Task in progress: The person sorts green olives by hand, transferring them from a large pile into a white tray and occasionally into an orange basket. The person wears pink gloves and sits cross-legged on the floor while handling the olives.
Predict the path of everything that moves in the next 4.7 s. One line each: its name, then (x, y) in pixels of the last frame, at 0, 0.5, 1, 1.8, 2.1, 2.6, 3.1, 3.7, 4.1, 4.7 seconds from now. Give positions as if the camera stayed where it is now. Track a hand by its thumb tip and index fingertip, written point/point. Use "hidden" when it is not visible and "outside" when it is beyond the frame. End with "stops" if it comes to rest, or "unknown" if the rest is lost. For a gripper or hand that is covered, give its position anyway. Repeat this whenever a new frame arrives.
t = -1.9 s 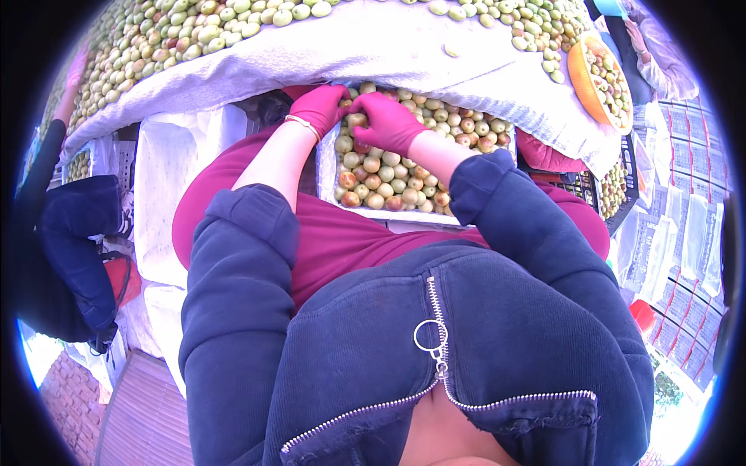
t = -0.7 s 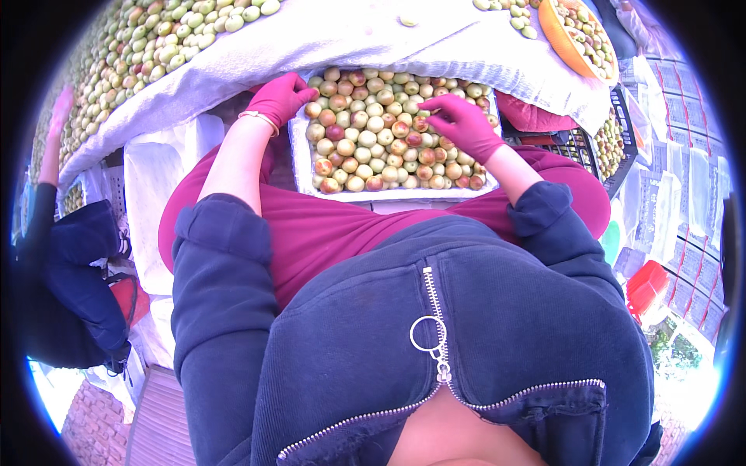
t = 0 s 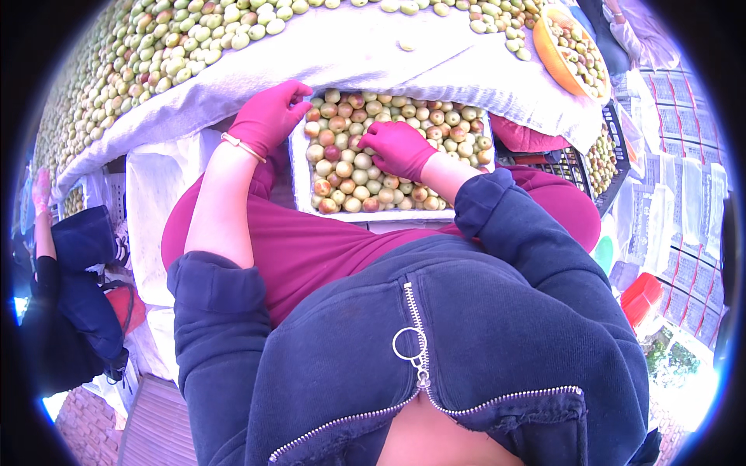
right hand: (375, 157)/(365, 148) (375, 156)/(367, 145) (377, 154)/(371, 138) (401, 125)/(397, 114) (396, 158)/(389, 147) (382, 183)/(374, 179) (406, 152)/(399, 139) (413, 139)/(408, 124) (410, 121)/(406, 108) (393, 179)/(391, 165)

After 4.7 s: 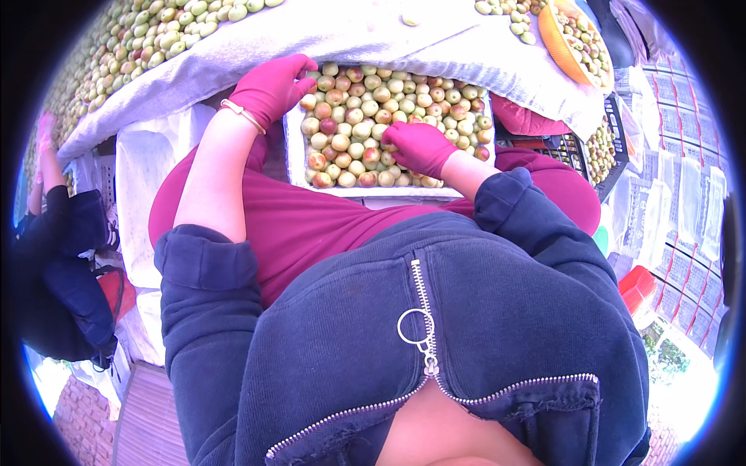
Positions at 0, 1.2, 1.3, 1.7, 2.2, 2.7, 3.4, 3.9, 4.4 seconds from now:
small pale green olive: hidden hidden hidden hidden hidden (440, 142) (426, 103) (480, 68) (537, 37)
left hand: (308, 80)/(310, 65) (350, 56)/(364, 48) (348, 54)/(364, 45) (338, 44)/(353, 34) (330, 40)/(345, 29) (329, 40)/(345, 30) (330, 39)/(346, 27) (324, 47)/(336, 36) (324, 56)/(332, 47)
right hand: (390, 154)/(388, 140) (406, 182)/(404, 166) (406, 184)/(404, 170) (406, 189)/(404, 179) (443, 144)/(443, 129) (440, 148)/(435, 137) (421, 109)/(420, 95) (413, 109)/(415, 102) (533, 43)/(538, 32)

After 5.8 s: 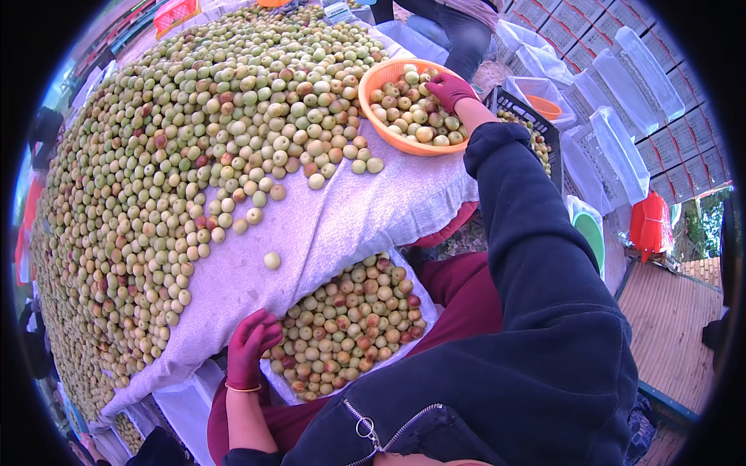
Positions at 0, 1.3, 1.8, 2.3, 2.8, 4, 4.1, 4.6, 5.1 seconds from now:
pale green olive with a brown blush: hidden hidden hidden hidden hidden (243, 355) (239, 350) (280, 369) hidden
pale olive with a red blush: hidden hidden hidden hidden hidden (342, 348) (345, 350) (335, 354) (378, 311)
yellow-green olive with an orange blush: hidden hidden hidden hidden hidden (359, 343) (361, 343) (373, 360) (397, 325)
left hand: (259, 328)/(262, 311) (264, 327)/(267, 311) (265, 327)/(269, 311) (272, 324)/(278, 309) (273, 324)/(280, 308) (244, 365)/(238, 330) (241, 364)/(233, 329) (298, 367)/(297, 351) (352, 358)/(346, 339)
right hand: (423, 87)/(429, 85) (398, 94)/(400, 93) (380, 91)/(386, 84) (378, 79)/(379, 79) (375, 76)/(377, 70) (345, 357)/(339, 340) (347, 358)/(342, 344) (337, 360)/(332, 348) (363, 311)/(355, 306)

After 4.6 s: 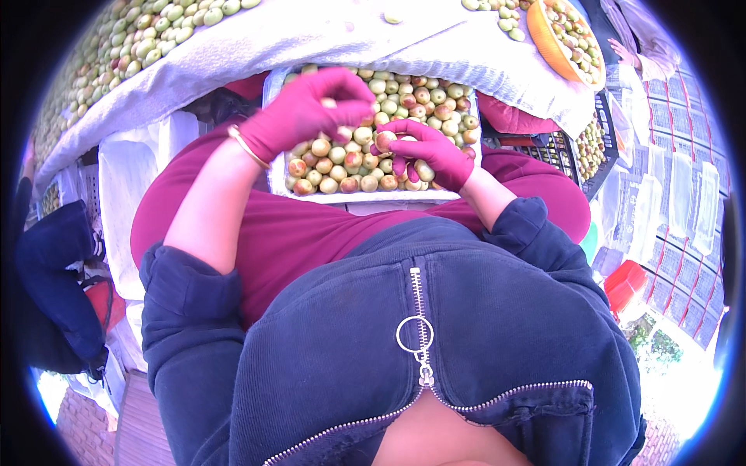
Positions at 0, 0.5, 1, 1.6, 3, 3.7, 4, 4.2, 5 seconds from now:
pale olive with a red blush: (386, 140) (458, 128) (460, 131) (389, 117) (383, 140) hidden hidden hidden hidden
yellow-green olive with an orange blush: (424, 170) (466, 154) (470, 152) (446, 145) (449, 127) (423, 133) (411, 137) (410, 134) hidden
yellowish olive with a red patch: hidden hidden hidden hidden hidden hidden (439, 169) (440, 168) (454, 111)
left hand: (362, 111)/(370, 97) (391, 162)/(399, 137) (378, 170)/(376, 162) (388, 131)/(404, 105) (376, 148)/(387, 137) (414, 158)/(434, 136) (411, 149)/(418, 131) (412, 144)/(413, 126) (383, 102)/(391, 89)
right hand: (391, 143)/(380, 136) (451, 115)/(433, 111) (469, 132)/(440, 113) (437, 160)/(442, 140) (442, 139)/(442, 114) (417, 154)/(413, 140) (419, 146)/(407, 140) (422, 141)/(409, 134) (463, 112)/(439, 93)

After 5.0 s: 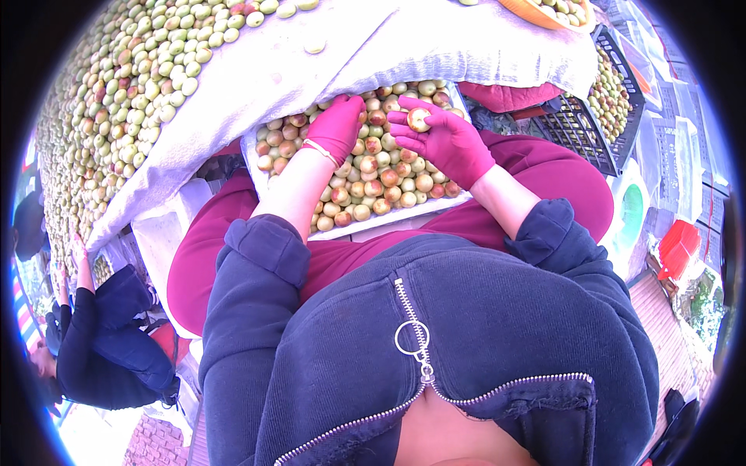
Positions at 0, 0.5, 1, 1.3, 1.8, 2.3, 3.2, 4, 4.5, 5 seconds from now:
yellowish olive with a red patch: (418, 119) (400, 146) (284, 161) (262, 174) hidden hidden hidden hidden hidden hidden
left hand: (358, 124)/(361, 107) (396, 161)/(398, 136) (297, 171)/(291, 146) (270, 181)/(260, 160) (331, 197)/(326, 186) (352, 186)/(351, 179) (265, 105)/(255, 92) (241, 19)/(218, 7) (260, 1)/outside (137, 83)/(132, 79)
right hand: (425, 118)/(399, 102) (410, 155)/(383, 122) (400, 150)/(379, 125) (407, 136)/(388, 115) (408, 132)/(388, 111) (408, 132)/(387, 112) (449, 43)/(435, 23) (453, 24)/(435, 14) stops

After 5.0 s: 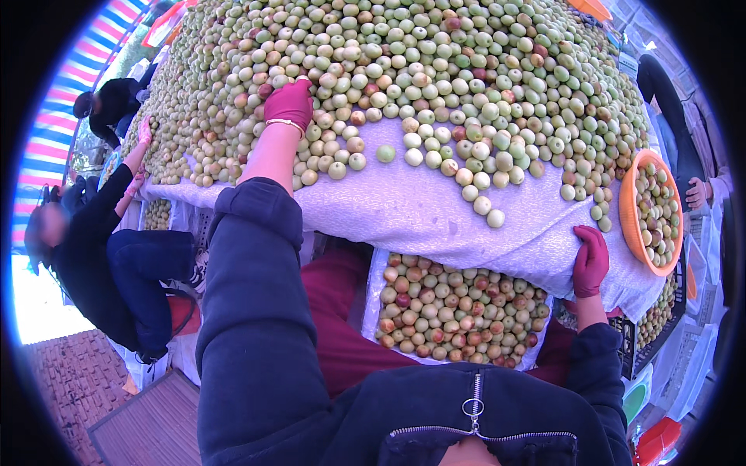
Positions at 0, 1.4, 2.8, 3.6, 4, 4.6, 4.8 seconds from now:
yellow-green olive: hidden (254, 121) (486, 240) hidden hidden hidden hidden
left hand: (309, 99)/(307, 90) (264, 118)/(260, 110) (504, 238)/(504, 232) (473, 287)/(476, 283) (518, 272)/(519, 275) (453, 133)/(457, 122) (448, 139)/(455, 129)
right hand: (586, 244)/(579, 231) (587, 244)/(580, 231) (506, 250)/(516, 208) (499, 235)/(492, 222) (501, 247)/(496, 235) (560, 214)/(560, 203) (559, 216)/(560, 203)

